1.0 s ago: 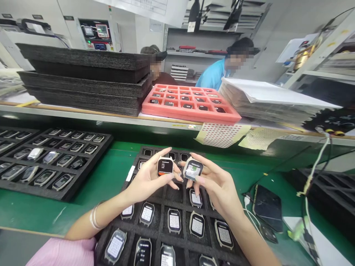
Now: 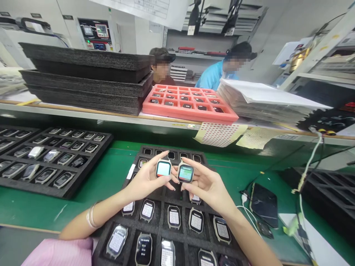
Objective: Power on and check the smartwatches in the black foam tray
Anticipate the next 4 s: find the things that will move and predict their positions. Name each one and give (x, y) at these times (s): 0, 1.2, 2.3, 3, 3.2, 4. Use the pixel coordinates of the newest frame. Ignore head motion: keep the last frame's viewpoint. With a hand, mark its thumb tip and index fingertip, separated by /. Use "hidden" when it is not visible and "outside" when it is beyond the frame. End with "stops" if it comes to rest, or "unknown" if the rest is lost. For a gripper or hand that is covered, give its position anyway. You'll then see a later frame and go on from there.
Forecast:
silver square smartwatch: (186, 173) (212, 179) stops
silver square smartwatch: (195, 197) (196, 200) (177, 166) (174, 167) stops
silver square smartwatch: hidden (216, 203) (206, 163) (196, 168) (193, 171) (195, 181)
left hand: (173, 177)/(171, 151) (196, 207)/(197, 196) (181, 179)/(185, 161) (180, 165)/(182, 156) (180, 163)/(182, 158) (175, 174)/(178, 157)
right hand: (184, 184)/(182, 158) (216, 211)/(216, 200) (197, 168)/(204, 151) (201, 164)/(192, 156) (200, 167)/(191, 158) (199, 176)/(190, 164)

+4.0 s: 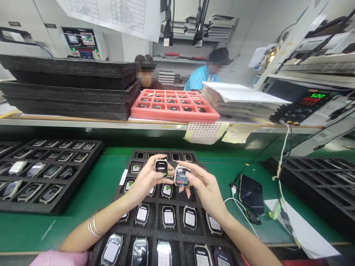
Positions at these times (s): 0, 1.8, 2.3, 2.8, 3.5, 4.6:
silver square smartwatch: (161, 168) hidden hidden (128, 164) (155, 163) (152, 163)
silver square smartwatch: (182, 177) hidden hidden (178, 161) (177, 162) (175, 166)

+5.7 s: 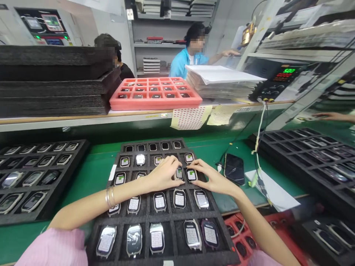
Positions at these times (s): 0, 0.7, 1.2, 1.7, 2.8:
silver square smartwatch: (178, 173) (171, 159) stops
silver square smartwatch: (191, 174) (188, 159) stops
silver square smartwatch: (114, 208) (114, 208) (114, 208) (119, 179) (126, 132)
silver square smartwatch: (201, 199) (201, 199) (201, 199) (193, 172) (174, 131)
black foam tray of smartwatches: (159, 195) (159, 192) (156, 174) stops
left hand: (184, 183)/(184, 169) (114, 189)/(115, 181) (117, 185)/(120, 174) (118, 188)/(118, 176) (135, 138)/(133, 124)
right hand: (192, 181)/(186, 169) (201, 189)/(198, 179) (195, 180)/(191, 168) (193, 177)/(189, 167) (172, 137)/(173, 120)

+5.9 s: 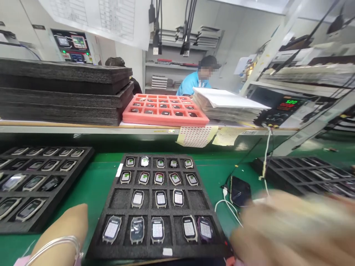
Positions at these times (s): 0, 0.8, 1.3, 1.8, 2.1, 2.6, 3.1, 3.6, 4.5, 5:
silver square smartwatch: hidden (151, 171) (152, 171) (151, 169) (151, 172) (148, 169) (149, 171) (150, 171) (117, 200) hidden
silver square smartwatch: hidden (176, 170) (175, 171) (173, 170) (175, 171) (170, 172) (169, 175) (170, 174) (197, 197) (197, 197)

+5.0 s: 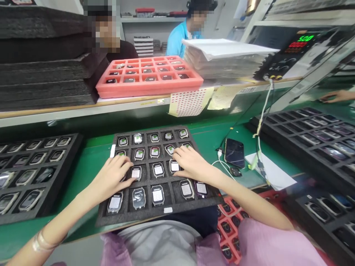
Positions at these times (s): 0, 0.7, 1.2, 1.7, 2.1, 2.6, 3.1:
silver square smartwatch: (135, 173) (140, 168) (133, 137) (149, 143) (145, 142) stops
silver square smartwatch: (175, 166) (180, 140) (167, 126) (167, 130) (167, 134) (167, 137) (166, 136)
left hand: (134, 176)/(133, 166) (142, 176)/(146, 164) (143, 142)/(142, 129) (152, 139)/(158, 133) (148, 137)/(153, 125) (146, 140)/(150, 123) (148, 147)/(150, 123)
right hand: (174, 172)/(174, 161) (182, 152)/(179, 132) (167, 134)/(165, 117) (174, 122)/(165, 122) (173, 129)/(166, 121) (165, 137)/(163, 124) (169, 136)/(163, 122)

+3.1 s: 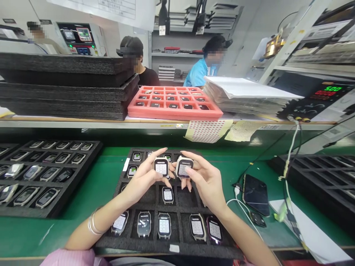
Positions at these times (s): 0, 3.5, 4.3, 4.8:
silver square smartwatch: (185, 167) (182, 160) (185, 164) (182, 166)
right hand: (186, 166)/(182, 152) (184, 169)/(182, 144) (186, 167)/(183, 148) (183, 174)/(181, 149)

